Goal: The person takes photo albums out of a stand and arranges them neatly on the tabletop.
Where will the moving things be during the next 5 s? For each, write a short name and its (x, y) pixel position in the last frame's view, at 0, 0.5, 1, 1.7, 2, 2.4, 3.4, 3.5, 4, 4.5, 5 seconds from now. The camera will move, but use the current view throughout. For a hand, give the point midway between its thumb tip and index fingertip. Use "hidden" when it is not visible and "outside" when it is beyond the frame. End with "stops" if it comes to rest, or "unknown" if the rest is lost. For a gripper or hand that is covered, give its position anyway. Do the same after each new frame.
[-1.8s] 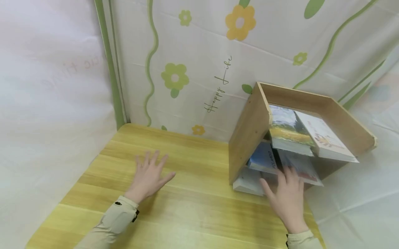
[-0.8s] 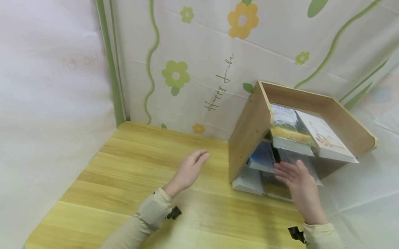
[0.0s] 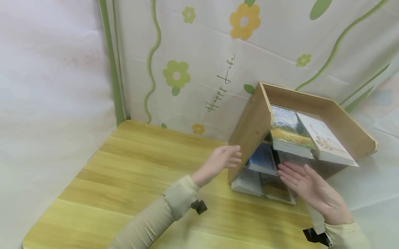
landscape painting photo album: (290, 128) (290, 128) (290, 128) (290, 128) (289, 128) (289, 129) (288, 132) (288, 132) (289, 134) (289, 137) (289, 139)
left hand: (240, 149) (263, 146) (272, 144) (276, 141) (277, 138) (279, 136) (280, 141) (280, 142) (281, 146) (281, 151) (281, 155)
right hand: (298, 166) (307, 160) (307, 156) (306, 154) (307, 152) (304, 149) (305, 150) (305, 151) (307, 154) (306, 158) (307, 160)

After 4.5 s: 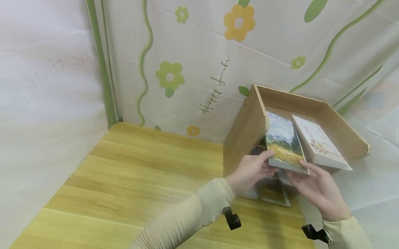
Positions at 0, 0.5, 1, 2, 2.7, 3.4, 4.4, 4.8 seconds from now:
landscape painting photo album: (284, 141) (285, 143) (285, 145) (285, 153) (283, 159) (283, 159) (285, 160) (276, 162)
left hand: (277, 156) (276, 160) (276, 166) (271, 173) (262, 179) (260, 180) (255, 177) (244, 178)
right hand: (302, 162) (302, 164) (302, 168) (299, 175) unknown

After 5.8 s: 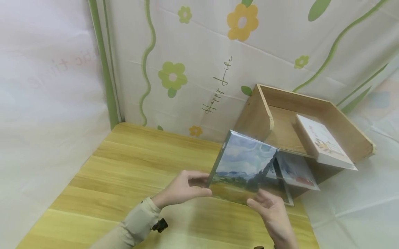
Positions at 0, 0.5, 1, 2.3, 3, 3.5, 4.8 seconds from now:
landscape painting photo album: (244, 168) (225, 171) (214, 174) (180, 166) (167, 164) (159, 162) (143, 157)
left hand: (211, 186) (196, 186) (187, 190) (158, 184) (148, 180) (140, 176) (122, 169)
right hand: (251, 200) (235, 198) (226, 201) (190, 188) (179, 182) (171, 179) (155, 172)

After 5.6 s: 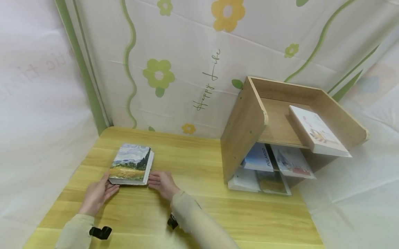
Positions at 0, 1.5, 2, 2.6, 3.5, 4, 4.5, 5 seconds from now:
left hand: (104, 176) (99, 175) (102, 175) (116, 173) (151, 176) (169, 177) (185, 178) (199, 175)
right hand: (149, 175) (150, 171) (157, 171) (173, 170) (193, 173) (204, 177) (215, 180) (233, 183)

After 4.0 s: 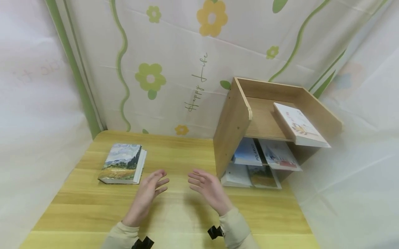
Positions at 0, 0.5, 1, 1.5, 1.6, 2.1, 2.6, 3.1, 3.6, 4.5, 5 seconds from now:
left hand: (162, 174) (177, 173) (191, 170) (211, 166) (216, 165) (238, 162) (257, 153) (277, 144) (292, 139) (301, 135) (300, 135)
right hand: (196, 172) (207, 174) (223, 177) (250, 173) (256, 172) (281, 165) (309, 162) (329, 150) (330, 142) (326, 142) (325, 142)

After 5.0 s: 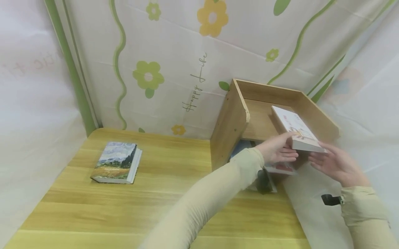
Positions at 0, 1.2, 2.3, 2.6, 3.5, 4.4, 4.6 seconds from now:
white illustrated photo album: (297, 128) (296, 128) (297, 129) (297, 130) (297, 131) (297, 135) (296, 136)
left hand: (298, 139) (298, 139) (297, 141) (297, 141) (296, 143) (294, 153) (293, 155)
right hand: (322, 147) (321, 147) (320, 148) (321, 148) (322, 151) (322, 158) (320, 159)

